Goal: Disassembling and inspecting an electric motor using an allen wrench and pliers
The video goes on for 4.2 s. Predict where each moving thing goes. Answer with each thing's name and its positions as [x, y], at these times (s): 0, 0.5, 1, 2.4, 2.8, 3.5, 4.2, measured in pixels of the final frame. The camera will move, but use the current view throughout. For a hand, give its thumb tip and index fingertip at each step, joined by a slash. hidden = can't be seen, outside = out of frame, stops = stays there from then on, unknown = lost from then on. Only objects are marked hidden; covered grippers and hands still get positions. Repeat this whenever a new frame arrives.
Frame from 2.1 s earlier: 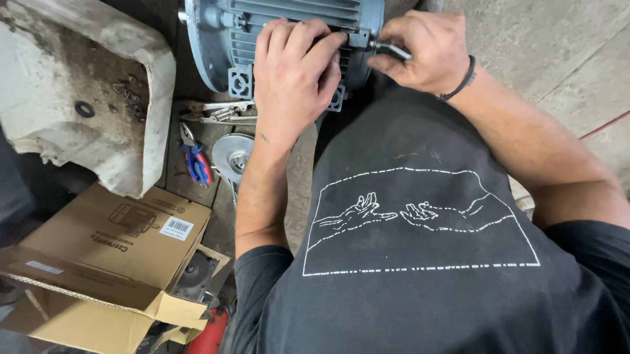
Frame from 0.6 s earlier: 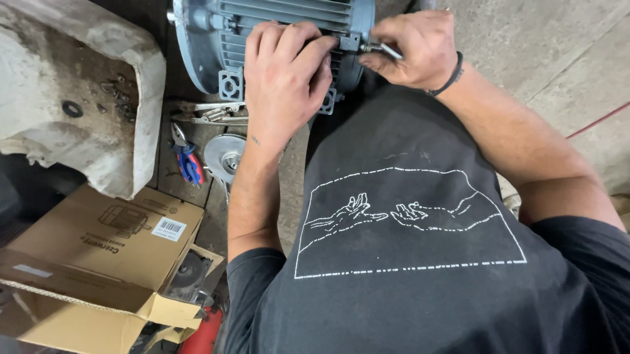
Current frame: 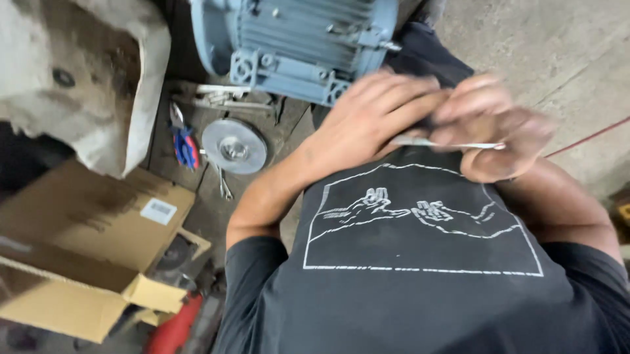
silver allen wrench: [455, 146] [437, 66] [424, 68] [429, 67] [433, 65] [432, 66] [433, 55]
left hand: [428, 139]/[443, 96] [409, 85]/[435, 64] [402, 57]/[430, 55] [415, 63]/[443, 60] [425, 60]/[455, 54] [421, 57]/[447, 46] [428, 60]/[451, 56]
right hand: [507, 160]/[493, 134] [471, 86]/[461, 81] [442, 77]/[449, 79] [460, 52]/[435, 92] [464, 63]/[457, 112] [467, 71]/[458, 68] [463, 43]/[481, 77]

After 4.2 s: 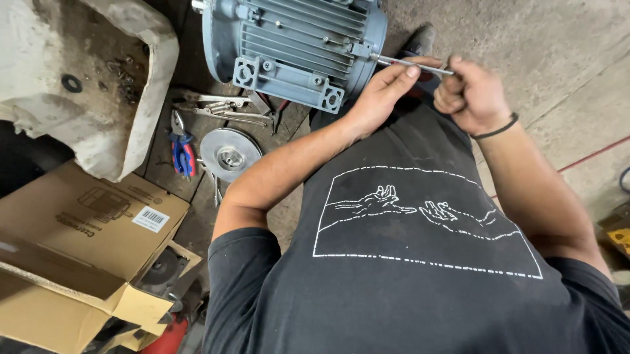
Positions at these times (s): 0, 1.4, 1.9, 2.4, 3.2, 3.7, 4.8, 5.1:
left hand: [418, 69]/[439, 67] [405, 62]/[431, 68] [406, 60]/[433, 60] [409, 59]/[439, 57] [409, 52]/[440, 51] [412, 58]/[439, 60] [417, 54]/[442, 56] [405, 45]/[432, 43]
right hand: [450, 57]/[468, 88] [437, 93]/[444, 79] [440, 75]/[443, 79] [462, 48]/[450, 73] [441, 92]/[456, 53] [445, 78]/[446, 64] [457, 48]/[439, 81] [429, 73]/[445, 64]

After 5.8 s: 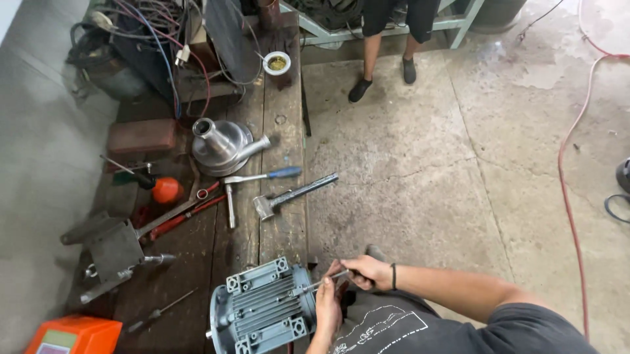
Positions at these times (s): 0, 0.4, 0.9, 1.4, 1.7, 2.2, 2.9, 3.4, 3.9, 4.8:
silver allen wrench: [333, 278] [330, 275] [332, 277] [326, 281] [323, 272] [319, 266] [322, 268] [327, 259] [336, 246] [344, 248]
left hand: [327, 279]/[339, 266] [323, 273]/[334, 266] [317, 280]/[328, 263] [323, 277]/[333, 259] [323, 270]/[333, 255] [314, 263]/[329, 260] [318, 267]/[332, 264] [325, 264]/[316, 253] [335, 268]/[316, 256] [341, 255]/[341, 252]
right hand: [341, 260]/[351, 276] [336, 265]/[354, 274] [331, 258]/[344, 275] [345, 277]/[352, 269] [339, 266]/[347, 280] [337, 257]/[345, 275] [338, 259]/[346, 281] [339, 252]/[344, 270] [352, 252]/[355, 248] [349, 245]/[345, 243]

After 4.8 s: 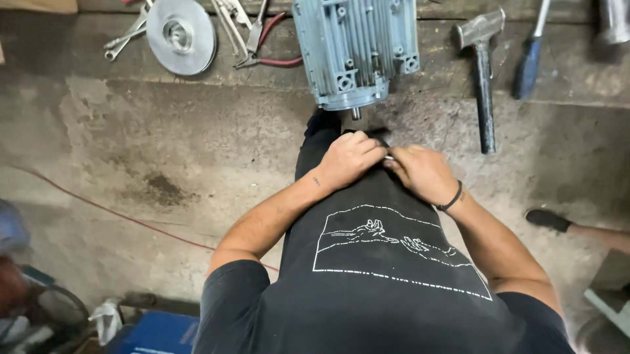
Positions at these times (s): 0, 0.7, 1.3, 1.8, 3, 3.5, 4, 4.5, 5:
blue-grey electric motor: [354, 41] [354, 41] [354, 41] [354, 41] [367, 29] [377, 27] [376, 25] [388, 22] [374, 55]
silver allen wrench: [388, 157] [378, 116] [373, 111] [374, 112] [394, 122] [431, 112] [432, 112] [437, 108] [366, 149]
left hand: [381, 155]/[384, 153] [380, 115]/[389, 106] [371, 116]/[383, 100] [376, 114]/[386, 103] [398, 78]/[411, 29] [407, 75]/[413, 36] [414, 72]/[408, 36] [422, 65]/[421, 42] [406, 96]/[387, 80]
right hand: [390, 163]/[393, 156] [390, 128]/[386, 113] [383, 118]/[380, 107] [382, 119]/[383, 106] [396, 122]/[397, 132] [390, 121]/[402, 124] [400, 119]/[403, 123] [395, 116]/[402, 119] [367, 149]/[365, 144]

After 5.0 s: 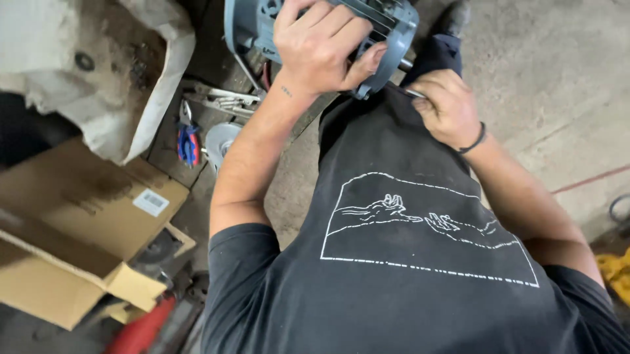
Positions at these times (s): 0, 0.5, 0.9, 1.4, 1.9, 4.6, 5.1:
blue-grey electric motor: [323, 29] [310, 51] [303, 61] [297, 61] [300, 55] [311, 41] [313, 5]
silver allen wrench: [416, 93] [375, 103] [369, 105] [369, 102] [372, 101] hidden hidden
left hand: [384, 43]/[354, 42] [353, 67]/[357, 48] [342, 98]/[355, 66] [342, 95]/[338, 84] [346, 90]/[340, 79] [347, 78]/[342, 37] [335, 61]/[337, 24]
right hand: [416, 95]/[410, 89] [370, 104]/[373, 107] [366, 111]/[367, 104] [365, 112]/[373, 100] [372, 114]/[362, 101] unknown

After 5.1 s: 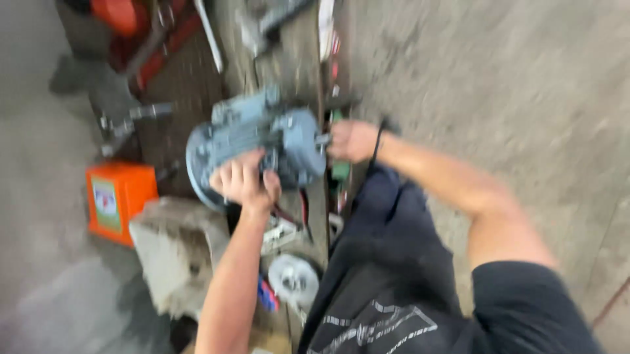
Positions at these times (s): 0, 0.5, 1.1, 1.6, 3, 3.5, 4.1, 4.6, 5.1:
blue-grey electric motor: [258, 152] [256, 156] [252, 156] [247, 152] [271, 183] [276, 179] [279, 179] [282, 181] [269, 179]
silver allen wrench: hidden [334, 123] [330, 160] [336, 168] [332, 98] [330, 101] [329, 106] [329, 89] hidden
left hand: [272, 174]/[263, 154] [270, 175]/[265, 154] [268, 174]/[262, 149] [266, 185]/[259, 157] [259, 204]/[270, 196] [256, 201]/[267, 194] [261, 206]/[271, 196] [262, 213]/[274, 201] [199, 212]/[196, 207]
right hand: [336, 156]/[335, 154] [327, 166]/[328, 144] [318, 170]/[327, 153] [332, 174]/[337, 162] [335, 113]/[341, 111] [333, 114]/[339, 107] [329, 125]/[338, 109] [331, 129]/[341, 112] unknown

